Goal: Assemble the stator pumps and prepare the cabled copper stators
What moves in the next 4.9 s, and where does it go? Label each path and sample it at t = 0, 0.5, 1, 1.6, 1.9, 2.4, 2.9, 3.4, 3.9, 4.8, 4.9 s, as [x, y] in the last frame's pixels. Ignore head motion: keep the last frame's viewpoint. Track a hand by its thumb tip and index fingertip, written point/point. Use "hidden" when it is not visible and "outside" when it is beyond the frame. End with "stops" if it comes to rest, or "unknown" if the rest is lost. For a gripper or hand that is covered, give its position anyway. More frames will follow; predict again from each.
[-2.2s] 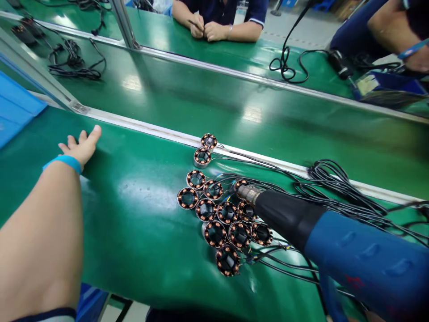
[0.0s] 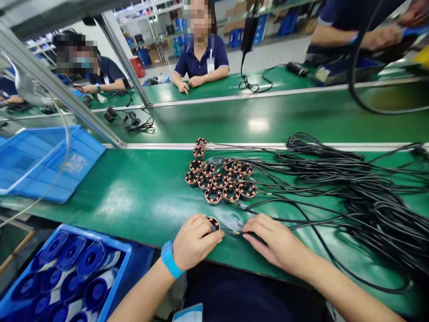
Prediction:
copper-wound stator: [212, 224] [218, 235] [219, 244] stops
copper-wound stator: [213, 194] [213, 194] [215, 193] [205, 205] [207, 210] [205, 214] stops
copper-wound stator: [231, 192] [231, 192] [231, 192] [231, 192] [231, 192] [233, 192] [227, 202] [227, 211] stops
copper-wound stator: [247, 190] [247, 190] [247, 190] [247, 190] [247, 190] [247, 190] [247, 190] [247, 190] [246, 192] [240, 204] [240, 204]
left hand: [221, 238]/[225, 234] [224, 252]/[228, 251] [221, 212]/[225, 204] [208, 216]/[213, 213] [211, 220]/[217, 222] [232, 201]/[235, 199] [226, 211]/[236, 215] [232, 215]/[241, 213] [248, 201]/[251, 199] [227, 188]/[231, 182] [227, 191]/[230, 186]
right hand: [247, 234]/[243, 233] [233, 233]/[236, 243] [254, 218]/[246, 210] [221, 210]/[218, 219] [223, 207]/[223, 213] [250, 206]/[244, 202] [246, 200]/[243, 206] [259, 204]/[250, 202] [262, 193]/[257, 203] [261, 185]/[257, 183] [254, 188]/[250, 188]

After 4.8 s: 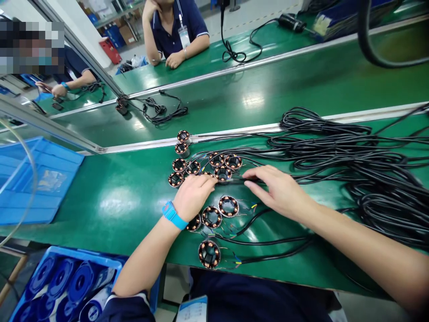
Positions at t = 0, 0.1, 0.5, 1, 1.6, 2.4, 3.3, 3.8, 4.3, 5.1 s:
copper-wound stator: [206, 177] [208, 182] [209, 189] stops
copper-wound stator: [191, 182] [191, 182] [191, 182] hidden hidden hidden hidden hidden [197, 189] [201, 190]
left hand: [215, 188]/[218, 181] [214, 191]/[217, 186] [214, 199]/[220, 198] [222, 186]/[226, 183] [220, 186]/[233, 190] [228, 172]/[241, 177] [221, 166]/[226, 162] [219, 166]/[228, 167] [199, 183]/[196, 177] [195, 190]/[203, 184]
right hand: [249, 183]/[245, 180] [243, 186]/[239, 185] [229, 188]/[230, 190] [243, 172]/[242, 178] [240, 178]/[244, 184] [251, 162]/[251, 171] [243, 152]/[238, 160] [230, 155]/[234, 159] [205, 153]/[205, 158] [199, 169]/[200, 177]

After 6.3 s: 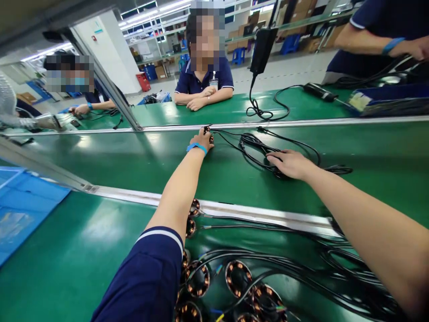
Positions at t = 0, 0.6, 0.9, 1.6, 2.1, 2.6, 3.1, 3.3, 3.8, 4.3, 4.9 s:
copper-wound stator: [198, 279] [198, 279] [198, 279] [198, 279] [203, 296] outside outside stops
copper-wound stator: [201, 273] [201, 273] [201, 273] [201, 273] [201, 273] [201, 273] [200, 281] [196, 293] [195, 297] stops
copper-wound stator: [167, 293] [167, 293] [167, 293] [167, 293] [167, 293] hidden hidden hidden [160, 293] [158, 303] [158, 307]
pair of stators with black cables: [208, 137] [214, 136] [180, 148] [49, 261] [54, 256] stops
left hand: [214, 147]/[210, 137] [219, 147]/[214, 143] [182, 162]/[179, 158] [58, 279]/[58, 266] outside outside/[206, 306] [195, 307]/[214, 299] [186, 312]/[194, 297] [168, 310]/[183, 300] [166, 314]/[177, 301] [181, 274]/[194, 272]
right hand: [270, 157]/[269, 155] [309, 171]/[324, 177] [329, 172]/[323, 172] [214, 216]/[213, 209] [213, 270]/[210, 263] [209, 285]/[212, 279] [206, 267]/[214, 271] [206, 265]/[206, 261] [183, 281]/[183, 280] [184, 253]/[188, 246] [191, 257]/[201, 259]

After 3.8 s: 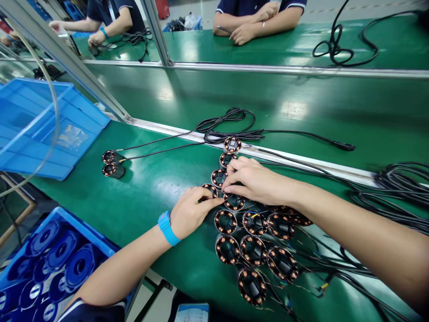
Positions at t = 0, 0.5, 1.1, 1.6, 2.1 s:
left hand: [214, 203]/[223, 200] [214, 204]/[221, 199] [223, 186]/[232, 187] [228, 180]/[234, 175] [229, 168]/[239, 171]
right hand: [225, 189]/[222, 191] [236, 165]/[234, 166] [237, 173]/[240, 179] [255, 154]/[251, 161] [243, 155]/[244, 161]

